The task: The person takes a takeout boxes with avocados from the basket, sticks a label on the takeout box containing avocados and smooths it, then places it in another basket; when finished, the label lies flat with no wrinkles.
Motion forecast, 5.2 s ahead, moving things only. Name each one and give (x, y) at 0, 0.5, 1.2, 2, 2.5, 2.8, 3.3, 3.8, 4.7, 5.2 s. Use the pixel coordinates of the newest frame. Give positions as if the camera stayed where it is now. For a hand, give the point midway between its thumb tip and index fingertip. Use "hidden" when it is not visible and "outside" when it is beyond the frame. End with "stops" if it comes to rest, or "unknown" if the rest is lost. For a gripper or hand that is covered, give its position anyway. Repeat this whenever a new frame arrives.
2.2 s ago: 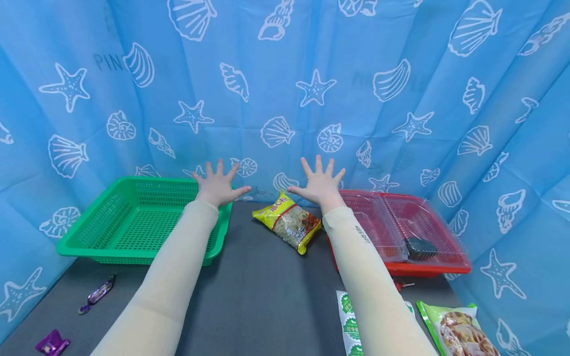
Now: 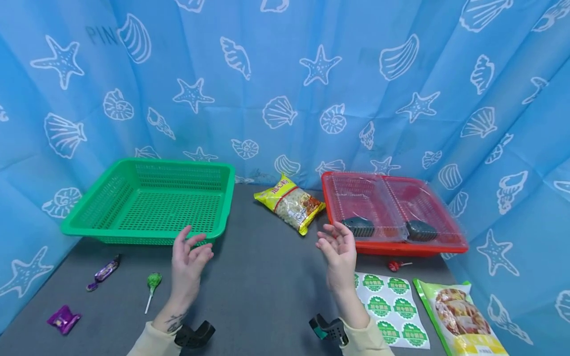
clear takeout box with avocado: (363, 206) (363, 206) (363, 206) (368, 209) (363, 206) (365, 208) (363, 207) (365, 201) (306, 213) (274, 269)
left hand: (203, 236) (166, 238) stops
right hand: (334, 229) (371, 239) (411, 226) (403, 219) (400, 219) (403, 220) (404, 220) (410, 216) (362, 205) (323, 240)

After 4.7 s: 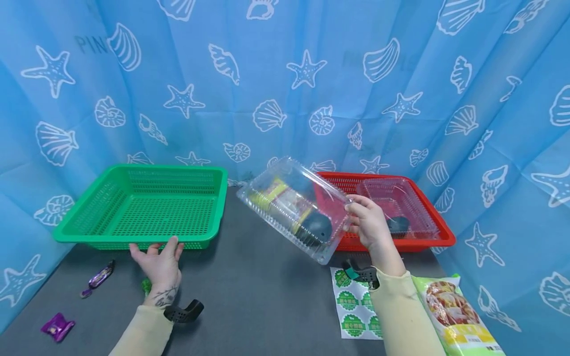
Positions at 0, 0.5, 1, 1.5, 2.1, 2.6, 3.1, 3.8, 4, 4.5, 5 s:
clear takeout box with avocado: (295, 209) (266, 266) (260, 282) (261, 283) (265, 267) (266, 257) (264, 255) (259, 255) stops
sheet of green labels: (363, 304) (363, 304) (363, 304) (363, 304) (363, 304) (363, 304) (363, 304) (363, 303) (368, 288) (337, 267) (283, 286)
round green label sticker: (342, 278) (342, 278) (342, 278) (342, 278) (342, 278) (342, 278) (342, 278) (338, 279) (344, 264) (302, 236) (259, 263)
left hand: (158, 240) (158, 239) (156, 239) (180, 252) (231, 273) (233, 262) (229, 264) (219, 278) (218, 277) (241, 278) (266, 280)
right hand: (351, 201) (314, 237) (302, 249) (312, 253) (312, 267) (312, 256) (355, 270) (400, 298) (406, 286) (382, 261) unknown

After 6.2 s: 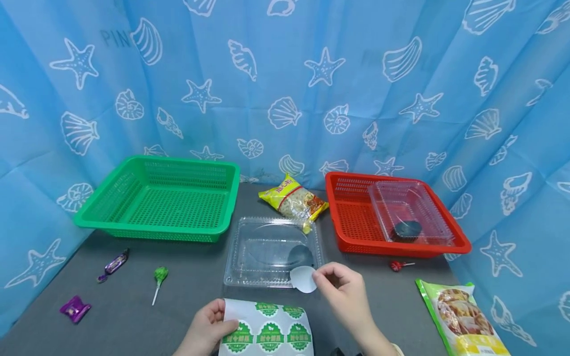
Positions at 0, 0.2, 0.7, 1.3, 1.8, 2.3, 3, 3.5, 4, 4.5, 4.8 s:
round green label sticker: (303, 279) (301, 276) (286, 258) (263, 261) (267, 243) (276, 240) (277, 244) stops
left hand: (245, 317) (235, 318) (248, 279) (265, 266) (269, 248) (276, 237) (278, 242) (280, 262) (245, 256) (239, 255) (239, 257)
right hand: (319, 276) (317, 273) (299, 268) (272, 267) (282, 242) (291, 241) (289, 245) (280, 260) (316, 250) (321, 258) (322, 260)

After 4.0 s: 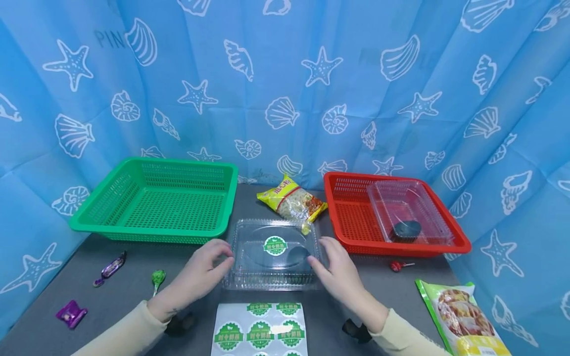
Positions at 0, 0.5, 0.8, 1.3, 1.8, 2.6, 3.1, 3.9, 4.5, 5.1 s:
clear takeout box with avocado: (274, 254) (275, 254) (276, 255) (279, 277) (275, 288) (253, 261) (223, 225) (196, 184) (192, 185) (193, 195)
round green label sticker: (275, 245) (276, 245) (277, 247) (282, 261) (278, 274) (255, 244) (222, 210) (194, 171) (192, 171) (193, 183)
left hand: (242, 259) (237, 257) (237, 259) (229, 252) (238, 269) (212, 266) (183, 240) (154, 182) (160, 179) (166, 188)
right hand: (315, 251) (320, 259) (320, 262) (327, 259) (318, 251) (362, 242) (377, 239) stops

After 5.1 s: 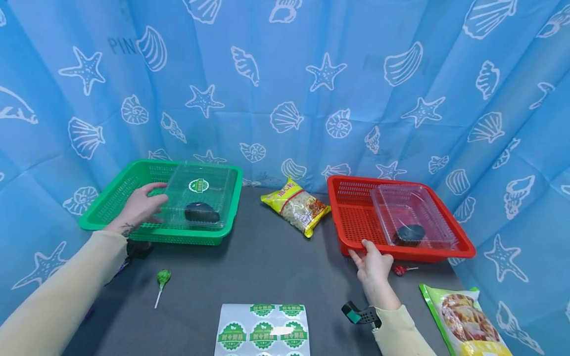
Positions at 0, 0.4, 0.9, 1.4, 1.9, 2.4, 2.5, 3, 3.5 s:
left hand: (172, 189) (171, 196) (173, 197) (215, 247) (176, 240) (160, 233) stops
right hand: (382, 242) (382, 243) (381, 244) (380, 241) (379, 241) (404, 239) (420, 225) (463, 210) (461, 216)

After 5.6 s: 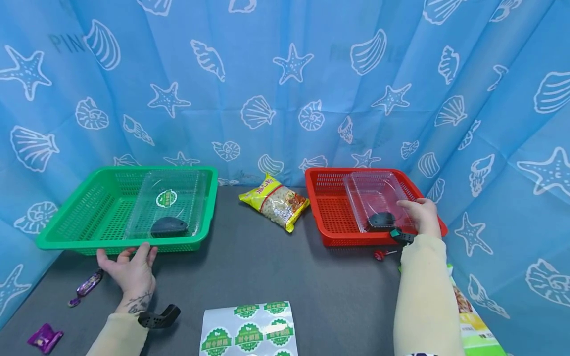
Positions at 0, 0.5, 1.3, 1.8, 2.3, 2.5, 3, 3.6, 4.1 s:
clear takeout box with avocado: hidden hidden (374, 200) (376, 200) (372, 194) (360, 189) (293, 216) (258, 258) (255, 274)

